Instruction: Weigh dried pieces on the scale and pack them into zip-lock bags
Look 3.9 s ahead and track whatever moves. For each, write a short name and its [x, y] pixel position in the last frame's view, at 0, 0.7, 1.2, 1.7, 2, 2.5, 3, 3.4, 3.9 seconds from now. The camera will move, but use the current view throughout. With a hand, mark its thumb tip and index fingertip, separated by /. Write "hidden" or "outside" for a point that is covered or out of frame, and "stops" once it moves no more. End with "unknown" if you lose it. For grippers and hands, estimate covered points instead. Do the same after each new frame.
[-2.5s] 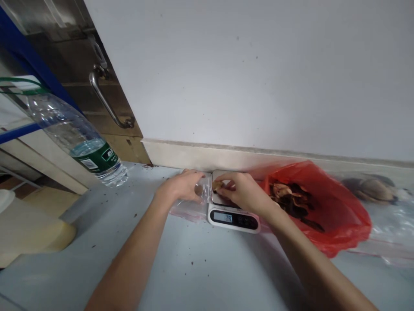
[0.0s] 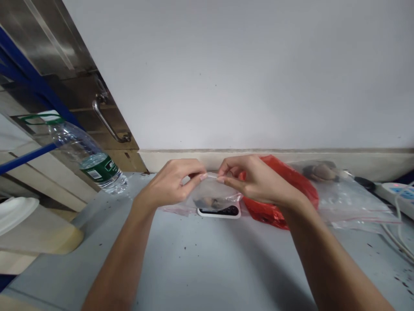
clear zip-lock bag: [213, 194] [220, 190] [293, 175] [332, 179] [339, 177] stops
brown dried pieces: [211, 203] [215, 201] [273, 184] [333, 163] stops
left hand: [204, 174]/[198, 186] [205, 169]/[201, 180] [303, 147]/[319, 151] [267, 208]/[272, 202] [256, 202]/[260, 207] [256, 205]/[264, 212] [262, 212]/[272, 215] [237, 187]/[245, 191] [231, 186]/[237, 191]
right hand: [218, 179]/[220, 185] [247, 173]/[251, 179] [303, 168]/[276, 169] [324, 190]/[312, 171] [294, 191]/[288, 183] [300, 188]/[301, 198] [262, 178]/[258, 179] [251, 185]/[246, 183] [268, 186]/[257, 191]

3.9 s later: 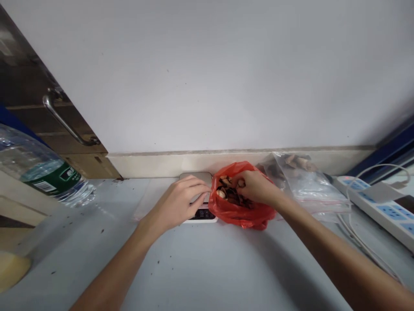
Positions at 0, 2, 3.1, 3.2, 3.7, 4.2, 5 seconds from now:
clear zip-lock bag: hidden [156, 206] [163, 183] [159, 186] [169, 190] [164, 189] [164, 188]
pale dried piece: hidden [212, 178] [200, 189] [200, 189] [201, 189] [202, 189] hidden
left hand: [205, 192]/[212, 196] [156, 225]/[161, 207] [159, 178]/[163, 169] [162, 177]/[165, 167] [183, 221]/[184, 153] [171, 206]/[172, 177] [171, 203]/[169, 174]
right hand: [244, 188]/[234, 193] [214, 180]/[209, 183] [200, 180]/[187, 176] [179, 183]/[168, 182] [172, 185]/[181, 191] [202, 190]/[199, 182] [192, 200]/[180, 189]

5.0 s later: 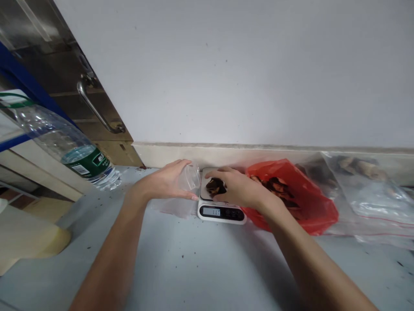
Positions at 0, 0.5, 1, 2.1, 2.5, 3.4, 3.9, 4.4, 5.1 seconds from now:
clear zip-lock bag: [189, 181] [199, 183] [199, 173] [220, 185] [223, 187] [225, 189] [328, 184] [366, 185] [378, 185]
dark curled dried pieces: [215, 187] [212, 177] [200, 176] [219, 193] [219, 195] [210, 204] [297, 203] hidden hidden
pale dried piece: hidden hidden hidden [231, 190] [231, 191] [225, 201] [305, 201] hidden hidden
left hand: [198, 198]/[193, 166] [215, 202]/[205, 178] [211, 191]/[207, 166] [212, 168]/[211, 176] [210, 170]/[207, 178] [202, 163]/[201, 171] [300, 164]/[302, 168] unknown
right hand: [218, 196]/[205, 184] [212, 185]/[197, 173] [215, 163]/[217, 162] [218, 167]/[215, 172] [226, 170]/[222, 178] [254, 170]/[250, 172] [334, 175]/[299, 171] [345, 196]/[339, 170] [273, 199]/[268, 209]

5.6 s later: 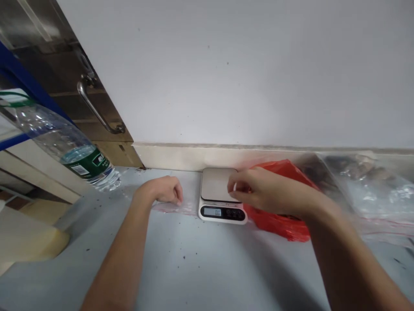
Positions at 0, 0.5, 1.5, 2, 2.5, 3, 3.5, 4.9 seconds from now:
clear zip-lock bag: hidden hidden hidden hidden hidden [181, 201] [180, 200] [194, 179]
tan and brown dried pieces: hidden hidden hidden [240, 169] [221, 182] [225, 183] stops
left hand: [176, 205]/[178, 206] [198, 201]/[193, 204] [202, 200]/[199, 200] [198, 197]/[194, 195] [194, 197]/[190, 194] [177, 212]/[179, 210] [179, 207]/[182, 210] [213, 162]/[203, 154]
right hand: [240, 193]/[238, 201] [265, 199]/[263, 194] [272, 185]/[268, 191] [238, 178]/[227, 170] [232, 189]/[212, 181] [236, 168]/[228, 161] [250, 175]/[239, 166] [207, 175]/[201, 169]

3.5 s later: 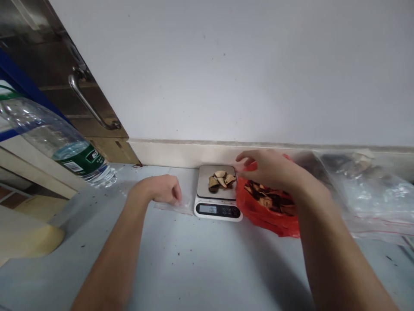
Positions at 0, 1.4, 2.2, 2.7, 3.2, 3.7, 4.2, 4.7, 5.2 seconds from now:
clear zip-lock bag: [176, 197] [189, 177] [191, 179] [196, 182] [197, 179] [188, 173] [189, 182] [191, 168] [216, 188]
tan and brown dried pieces: [221, 181] [221, 181] [216, 181] [216, 179] [217, 175] [215, 184] [216, 180] [191, 184] [218, 204]
left hand: [174, 204]/[178, 207] [207, 160]/[198, 152] [197, 199]/[197, 165] [201, 201]/[201, 169] [205, 198]/[205, 168] [195, 186]/[192, 158] [193, 200]/[196, 171] [198, 180]/[202, 151] [200, 168]/[203, 156]
right hand: [246, 173]/[235, 163] [202, 172]/[196, 167] [211, 184]/[217, 172] [218, 185]/[215, 183] [215, 183]/[205, 177] [216, 184]/[210, 169] [218, 187]/[207, 185] [211, 172]/[203, 172] [209, 170]/[224, 173]

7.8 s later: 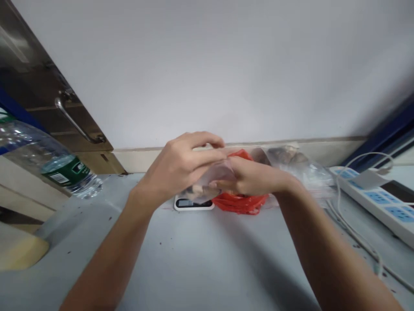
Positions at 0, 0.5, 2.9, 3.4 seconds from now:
clear zip-lock bag: [210, 180] [294, 165] [287, 164] [287, 164]
tan and brown dried pieces: [202, 191] hidden [277, 153] [277, 153]
left hand: [215, 154]/[223, 163] [226, 168]/[232, 172] [218, 199]/[221, 202] [213, 187]/[219, 187]
right hand: [213, 183]/[208, 184] [286, 173]/[275, 151] [237, 186]/[235, 186] [223, 193]/[225, 187]

